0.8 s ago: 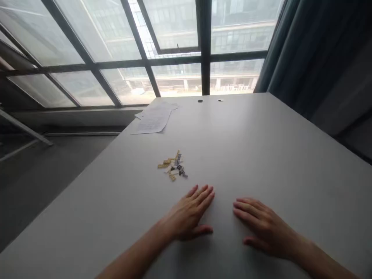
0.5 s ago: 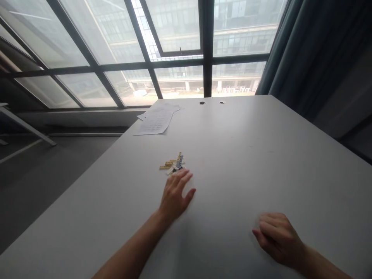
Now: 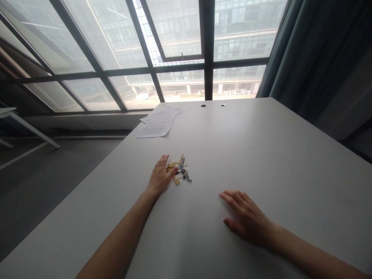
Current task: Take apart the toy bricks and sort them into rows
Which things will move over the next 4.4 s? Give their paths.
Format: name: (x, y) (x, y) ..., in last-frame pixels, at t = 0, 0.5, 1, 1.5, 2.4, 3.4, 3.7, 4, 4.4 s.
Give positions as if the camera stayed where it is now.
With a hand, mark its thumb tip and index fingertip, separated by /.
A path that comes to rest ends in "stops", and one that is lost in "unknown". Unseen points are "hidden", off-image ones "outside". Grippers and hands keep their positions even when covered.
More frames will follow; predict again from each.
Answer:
pile of small toy bricks: (180, 170) (189, 176) (221, 177) (223, 181) (221, 168) (216, 163) (213, 159) (218, 158) (218, 158)
left hand: (176, 167)/(169, 155) (192, 163)/(193, 157) (219, 171)/(223, 166) (216, 195)/(213, 170) (217, 168)/(219, 157) (208, 169)/(212, 167) (205, 164)/(206, 157) (202, 167)/(204, 158) (202, 167)/(203, 161)
right hand: (226, 219)/(219, 197) (185, 192)/(198, 165) (214, 188)/(222, 166) (226, 203)/(229, 170) (218, 177)/(221, 158) (215, 170)/(212, 156) (215, 162)/(214, 151) (225, 169)/(221, 159) (231, 170)/(228, 161)

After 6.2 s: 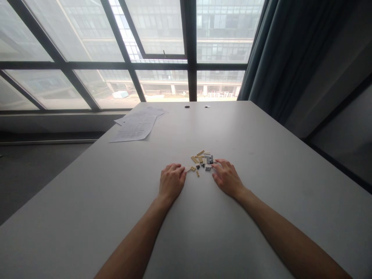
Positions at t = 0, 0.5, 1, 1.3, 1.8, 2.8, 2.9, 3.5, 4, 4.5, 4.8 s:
white flat brick: (188, 170) (187, 170) (187, 171) (187, 171) (188, 173) (200, 178) (201, 179) (190, 179) (189, 181) (189, 181) hidden
left hand: (185, 171)/(186, 169) (185, 171)/(184, 167) (184, 172)/(188, 166) (186, 172)/(188, 166) (188, 173)/(188, 172) (199, 180)/(198, 177) (199, 181)/(198, 179) (187, 185)/(190, 185) (188, 185)/(188, 178) stops
right hand: (214, 174)/(211, 167) (214, 174)/(210, 167) (214, 174)/(209, 167) (214, 174)/(211, 167) (214, 174)/(210, 167) (203, 181)/(203, 181) (202, 182)/(203, 181) (203, 182)/(201, 180) (203, 182)/(201, 180) (203, 182)/(201, 181) (209, 174)/(206, 172)

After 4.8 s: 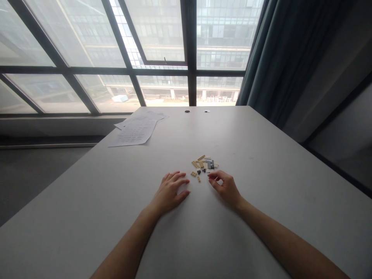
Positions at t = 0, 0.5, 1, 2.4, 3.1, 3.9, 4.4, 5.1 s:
cream long brick: hidden (208, 159) (208, 159) (208, 156) (215, 164) (216, 170) stops
left hand: (187, 191)/(190, 183) (188, 190)/(189, 183) (188, 190)/(191, 182) (188, 190)/(190, 181) (188, 189)/(190, 182) (196, 179)/(197, 172) (203, 165)/(204, 159) (204, 163)/(205, 162)
right hand: (211, 179)/(208, 177) (220, 166)/(217, 163) (216, 163)/(212, 158) (209, 156)/(209, 156) (217, 165)/(216, 164) (216, 173)/(216, 169) (215, 172)/(216, 172) (215, 172)/(215, 173)

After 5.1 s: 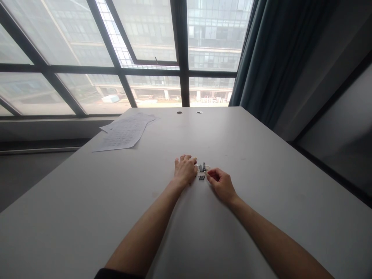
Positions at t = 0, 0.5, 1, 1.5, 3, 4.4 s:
cream long brick: (206, 174) (207, 173) (201, 177) (200, 177) hidden (200, 193)
gray flat brick: (199, 167) (198, 168) (198, 178) (196, 177) hidden (197, 194)
left hand: (196, 165)/(197, 164) (195, 171)/(195, 172) (198, 181)/(197, 181) (199, 180)/(199, 178) (194, 208)/(199, 196) (193, 205)/(197, 191)
right hand: (207, 175)/(207, 175) (207, 174)/(207, 175) (202, 179)/(202, 176) (200, 181)/(202, 179) (197, 187)/(198, 191) (202, 197)/(201, 189)

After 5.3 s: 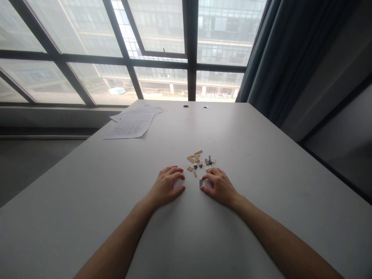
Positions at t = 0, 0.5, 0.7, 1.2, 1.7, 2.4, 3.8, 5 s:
small black brick: (195, 167) (195, 167) (195, 167) (195, 167) hidden hidden hidden (213, 188)
left hand: (183, 186)/(184, 181) (183, 188)/(185, 182) (184, 188)/(186, 179) (185, 186)/(185, 179) (196, 167)/(196, 166) (196, 165)/(195, 166) (192, 172)/(193, 172) (205, 199)/(209, 188)
right hand: (202, 187)/(202, 180) (202, 187)/(202, 180) (202, 187)/(202, 180) (204, 181)/(203, 176) (209, 174)/(205, 172) (208, 170)/(207, 167) (200, 167)/(198, 167) (217, 187)/(215, 189)

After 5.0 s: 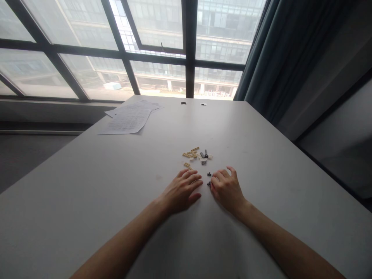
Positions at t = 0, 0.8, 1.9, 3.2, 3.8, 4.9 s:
left hand: (200, 194)/(205, 184) (198, 197)/(203, 185) (198, 197)/(202, 185) (208, 202)/(210, 180) (207, 200)/(208, 180) (207, 199)/(209, 180)
right hand: (212, 183)/(211, 185) (207, 186)/(206, 189) (205, 181)/(207, 180) (211, 180)/(207, 175) stops

